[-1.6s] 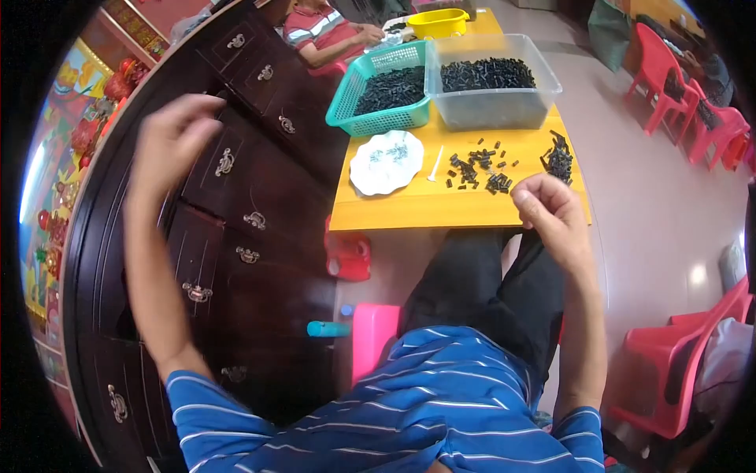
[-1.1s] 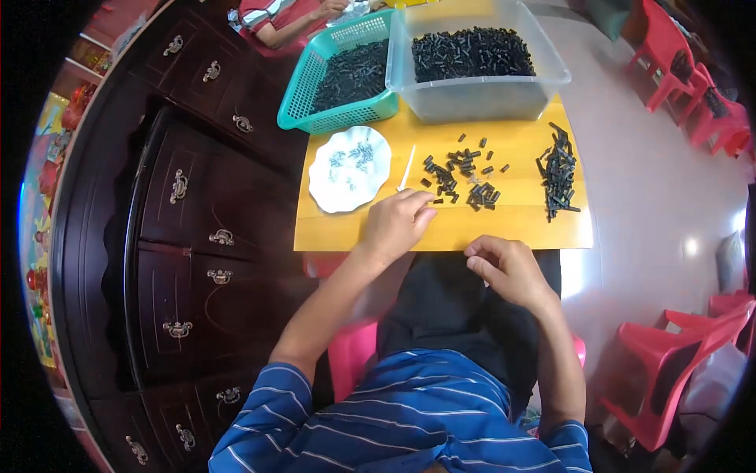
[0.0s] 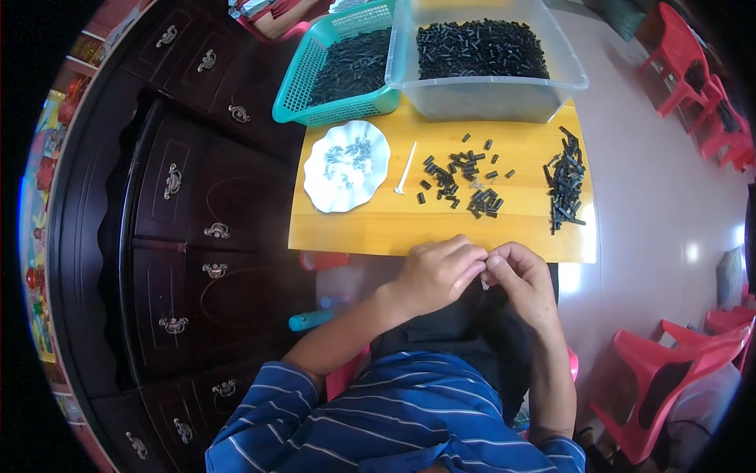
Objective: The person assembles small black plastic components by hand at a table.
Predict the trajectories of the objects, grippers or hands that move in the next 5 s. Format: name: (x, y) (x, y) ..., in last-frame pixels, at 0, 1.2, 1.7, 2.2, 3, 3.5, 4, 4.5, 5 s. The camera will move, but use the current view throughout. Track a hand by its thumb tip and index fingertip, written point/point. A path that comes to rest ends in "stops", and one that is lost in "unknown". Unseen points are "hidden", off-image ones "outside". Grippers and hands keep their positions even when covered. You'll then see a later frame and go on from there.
small black plastic tube: (487, 259) hidden hidden hidden (478, 267) (473, 266) (467, 265) stops
left hand: (481, 267)/(480, 254) (429, 216)/(431, 204) (473, 264)/(486, 254) (463, 264)/(467, 256) (325, 192)/(324, 188) (334, 192)/(331, 192) (346, 198)/(345, 197) (447, 273)/(447, 270) (453, 271)/(452, 268)
right hand: (492, 259)/(487, 266) (486, 264)/(483, 264) (480, 260)/(472, 264) (471, 263)/(460, 264) (486, 270)/(479, 266) (477, 273)/(468, 270) (472, 268)/(464, 267) (465, 271)/(460, 270) (463, 271)/(460, 272)

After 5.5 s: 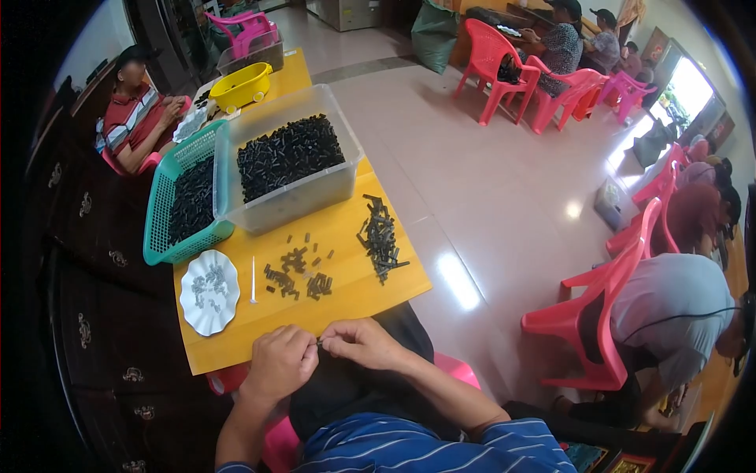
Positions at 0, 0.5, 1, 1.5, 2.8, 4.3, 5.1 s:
small black plastic tube: (320, 342) (321, 342) (324, 344) (334, 322) (322, 334) (324, 324) hidden
left hand: (312, 348)/(308, 345) (313, 346)/(312, 340) (316, 341)/(318, 336) (333, 343)/(327, 332) (311, 335)/(314, 330) (326, 342)/(323, 307) (331, 342)/(328, 316)
right hand: (326, 344)/(324, 345) (326, 337)/(318, 342) (329, 338)/(323, 348) (338, 325)/(329, 329) (327, 341)/(327, 334) (328, 333)/(324, 336) (334, 331)/(329, 339)

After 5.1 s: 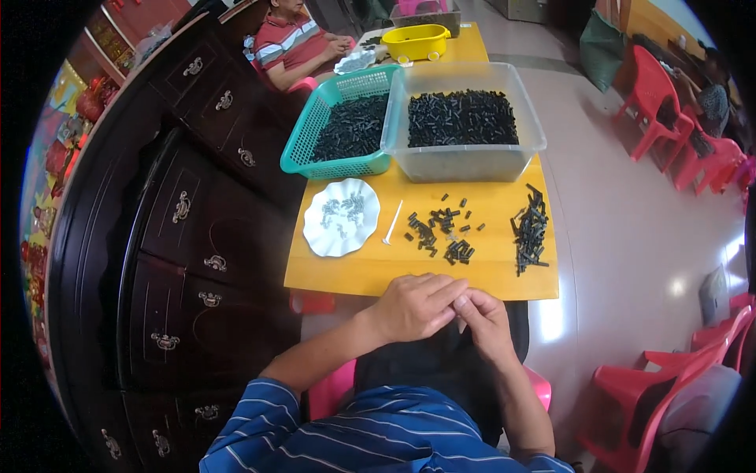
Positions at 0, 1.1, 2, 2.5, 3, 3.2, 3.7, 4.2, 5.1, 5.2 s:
left hand: (451, 309)/(463, 283) (448, 301)/(448, 296) (444, 309)/(449, 304) (444, 299)/(444, 292) (444, 295)/(445, 290) (445, 300)/(452, 285) (452, 305)/(462, 276) (452, 304)/(461, 290) stops
right hand: (458, 299)/(448, 305) (450, 304)/(449, 302) (447, 314)/(439, 320) (446, 303)/(444, 299) (446, 302)/(445, 297) (453, 301)/(447, 297) (456, 297)/(447, 295) stops

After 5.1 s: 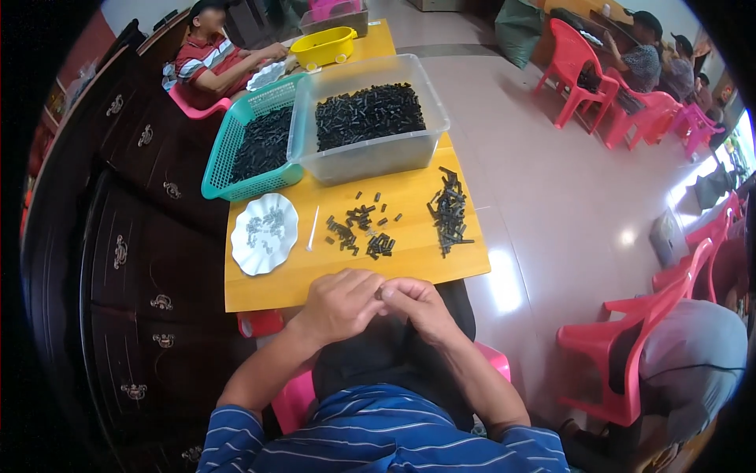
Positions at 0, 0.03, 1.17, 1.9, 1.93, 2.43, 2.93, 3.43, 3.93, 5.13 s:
small black plastic tube: (379, 292) (380, 292) (387, 276) (388, 291) (387, 291) hidden hidden hidden hidden hidden
left hand: (379, 301)/(382, 283) (380, 301)/(380, 285) (387, 284)/(387, 267) (388, 295)/(391, 274) (387, 297)/(391, 275) (337, 281)/(339, 278) (322, 247)/(322, 235) (354, 261)/(354, 248) (372, 260)/(375, 247) (365, 257)/(364, 250)
right hand: (387, 290)/(375, 294) (387, 289)/(374, 294) (403, 281)/(383, 277) (393, 283)/(382, 288) (393, 285)/(382, 290) (374, 307)/(367, 314) (373, 309)/(367, 311) stops

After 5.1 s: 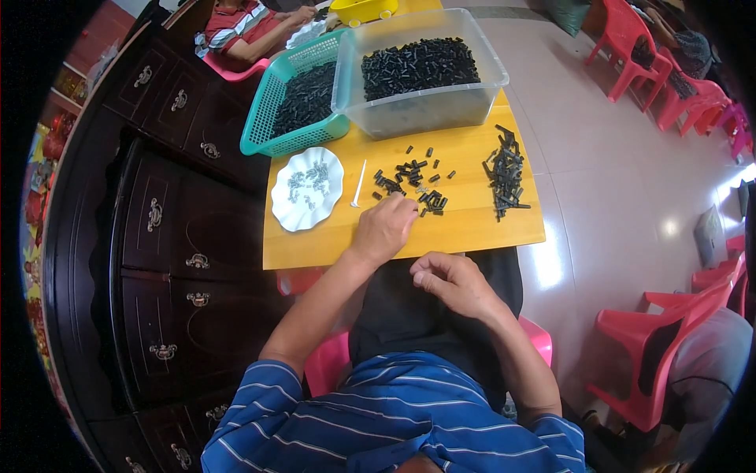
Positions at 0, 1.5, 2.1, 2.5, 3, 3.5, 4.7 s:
left hand: (414, 215)/(413, 208) (316, 204)/(315, 202) (310, 193)/(310, 193) (377, 225)/(380, 219) (412, 243)/(418, 234) (418, 244)/(422, 240) (384, 223)/(383, 223)
right hand: (417, 277)/(418, 276) (434, 255)/(426, 253) (434, 256)/(426, 252) (434, 258)/(427, 253) (436, 248)/(428, 245) (437, 246)/(430, 247) (433, 253)/(432, 255)

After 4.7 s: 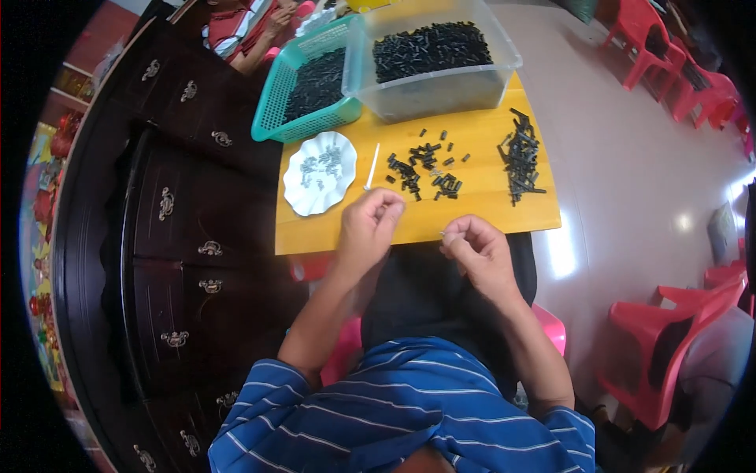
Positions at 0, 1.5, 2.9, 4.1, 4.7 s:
small black plastic tube: (445, 238) (438, 235) (444, 227) (455, 220) (462, 217)
left hand: (397, 206)/(396, 207) (423, 235)/(422, 230) (425, 226)/(424, 220) (462, 165)/(459, 157) (449, 162)/(449, 164)
right hand: (447, 237)/(446, 239) (445, 238)/(441, 231) (447, 232)/(441, 226) (462, 221)/(456, 215) (468, 220)/(463, 214)

